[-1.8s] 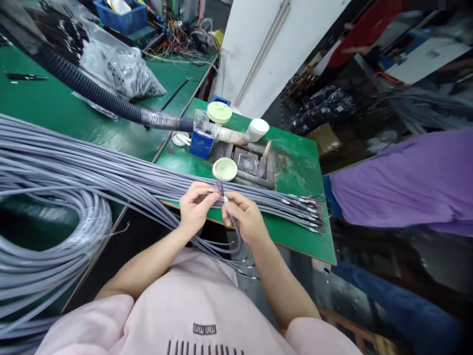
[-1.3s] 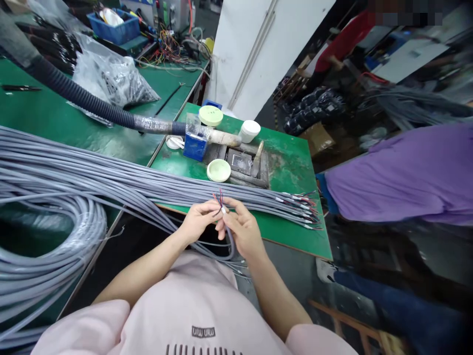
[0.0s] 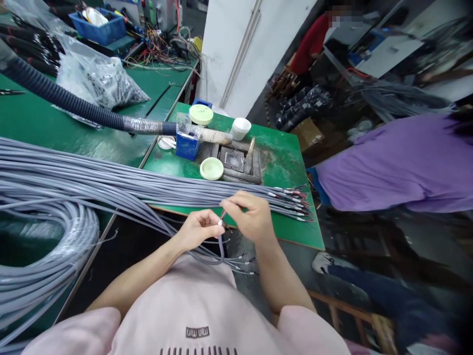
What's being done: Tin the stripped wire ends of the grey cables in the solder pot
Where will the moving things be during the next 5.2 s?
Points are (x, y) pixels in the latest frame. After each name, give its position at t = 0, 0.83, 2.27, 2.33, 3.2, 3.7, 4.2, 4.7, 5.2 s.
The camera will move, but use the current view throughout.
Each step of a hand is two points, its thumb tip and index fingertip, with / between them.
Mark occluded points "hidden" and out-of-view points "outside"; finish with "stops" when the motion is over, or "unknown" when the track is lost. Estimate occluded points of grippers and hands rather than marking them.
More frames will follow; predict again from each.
grey cable with stripped wire ends: (222, 248) (216, 255) (257, 183) (256, 183) (263, 164) (238, 163) (239, 164) (246, 253) (233, 258)
left hand: (227, 230)/(218, 227) (214, 220)/(214, 219) (216, 219)/(220, 214) (214, 219)/(220, 214) (214, 217)/(220, 215) (216, 216)/(222, 214) (220, 220)/(226, 217) (219, 206)/(224, 208) (221, 215)/(220, 218)
right hand: (222, 199)/(221, 212) (225, 206)/(221, 208) (221, 151)/(218, 157) (220, 152)/(217, 157) (255, 137)/(251, 142) (251, 135)/(247, 141) (250, 135)/(246, 143) (235, 231)/(221, 227) (220, 225)/(219, 231)

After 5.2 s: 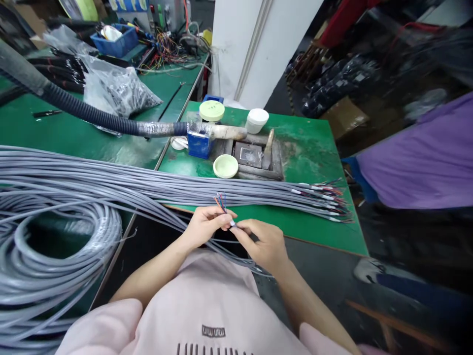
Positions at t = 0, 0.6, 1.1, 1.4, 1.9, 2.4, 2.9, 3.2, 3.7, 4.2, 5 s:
grey cable with stripped wire ends: (248, 262) (244, 260) (241, 259) (241, 257) (241, 256) (234, 238) (274, 220) (279, 207) (274, 206) (268, 218) (247, 252)
left hand: (234, 216)/(234, 219) (230, 210)/(223, 223) (232, 209)/(219, 222) (225, 207)/(222, 209) (221, 202)/(219, 205) (221, 200)/(218, 203) (223, 198)/(224, 198) (224, 201)/(225, 198) (223, 201)/(225, 197) (224, 200)/(225, 199) (240, 213)/(232, 218)
right hand: (233, 226)/(232, 232) (231, 226)/(231, 233) (228, 226)/(229, 232) (228, 224)/(230, 231) (226, 224)/(225, 222) (227, 202)/(223, 206) (263, 165)/(264, 172) (265, 156)/(268, 161) (257, 157)/(258, 160) (250, 173)/(247, 174) (225, 218)/(223, 193)

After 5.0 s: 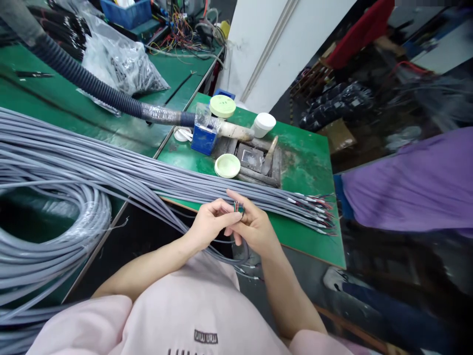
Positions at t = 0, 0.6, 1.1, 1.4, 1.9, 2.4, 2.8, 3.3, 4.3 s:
left hand: (244, 214)/(233, 218) (236, 208)/(227, 219) (235, 209)/(228, 218) (233, 208)/(226, 218) (234, 207)/(226, 218) (236, 207)/(227, 212) (239, 211)/(233, 215) (236, 204)/(230, 207) (235, 201)/(231, 201)
right hand: (225, 218)/(224, 192) (229, 216)/(225, 197) (233, 216)/(227, 198) (232, 216)/(226, 198) (234, 215)/(228, 200) (236, 208)/(237, 213) (239, 206)/(242, 215) (235, 209)/(238, 218) (236, 205)/(238, 212)

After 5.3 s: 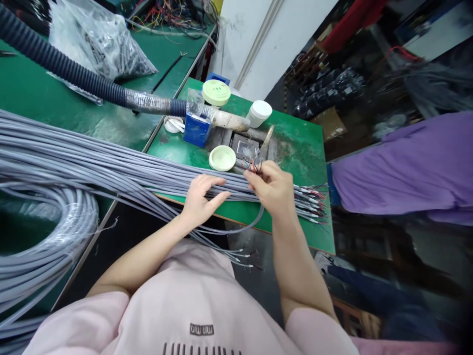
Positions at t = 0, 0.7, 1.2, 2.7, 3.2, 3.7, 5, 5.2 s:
grey cable with stripped wire ends: (255, 221) (252, 211) (264, 200) hidden hidden hidden hidden hidden
grey cable with stripped wire ends: hidden hidden hidden (258, 266) (259, 208) (261, 253) (258, 247) (256, 255)
left hand: (230, 193)/(225, 185) (223, 192)/(223, 185) (222, 192)/(225, 185) (213, 258)/(238, 254) (251, 208)/(247, 206) (257, 220)/(253, 220) (265, 218)/(258, 218) (260, 216)/(254, 215)
right hand: (244, 173)/(247, 180) (226, 155)/(225, 157) (258, 147)/(258, 149) (273, 270)/(280, 289) (285, 216)/(270, 207) (266, 240)/(254, 236) (267, 220)/(261, 214) (260, 216)/(260, 215)

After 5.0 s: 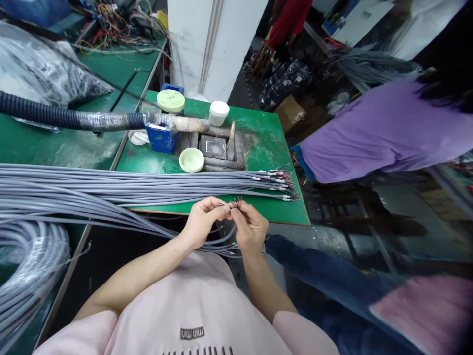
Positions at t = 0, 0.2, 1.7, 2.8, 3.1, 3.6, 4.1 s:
grey cable with stripped wire ends: (229, 235) (228, 243) (226, 185) (225, 184) (225, 185) (226, 193) (207, 233)
left hand: (230, 206)/(226, 208) (224, 206)/(221, 207) (202, 207)/(203, 202) (201, 203)/(203, 201) (200, 203)/(203, 201) (203, 205)/(204, 199) (197, 199)/(197, 199)
right hand: (233, 208)/(228, 204) (226, 206)/(226, 205) (220, 145)/(220, 147) (223, 144)/(223, 145) (221, 146)/(221, 147) (220, 150)/(225, 157) (199, 198)/(199, 202)

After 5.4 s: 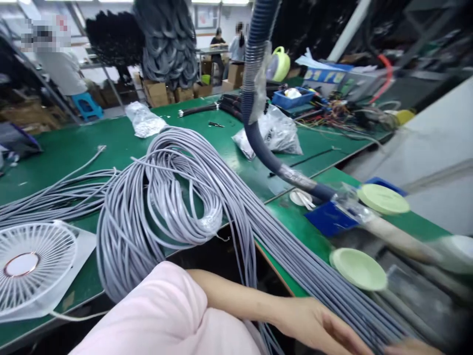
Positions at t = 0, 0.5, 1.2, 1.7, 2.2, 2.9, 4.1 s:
grey cable with stripped wire ends: hidden (364, 313) outside outside outside outside outside
left hand: outside (367, 319)/(378, 337) outside outside outside outside outside

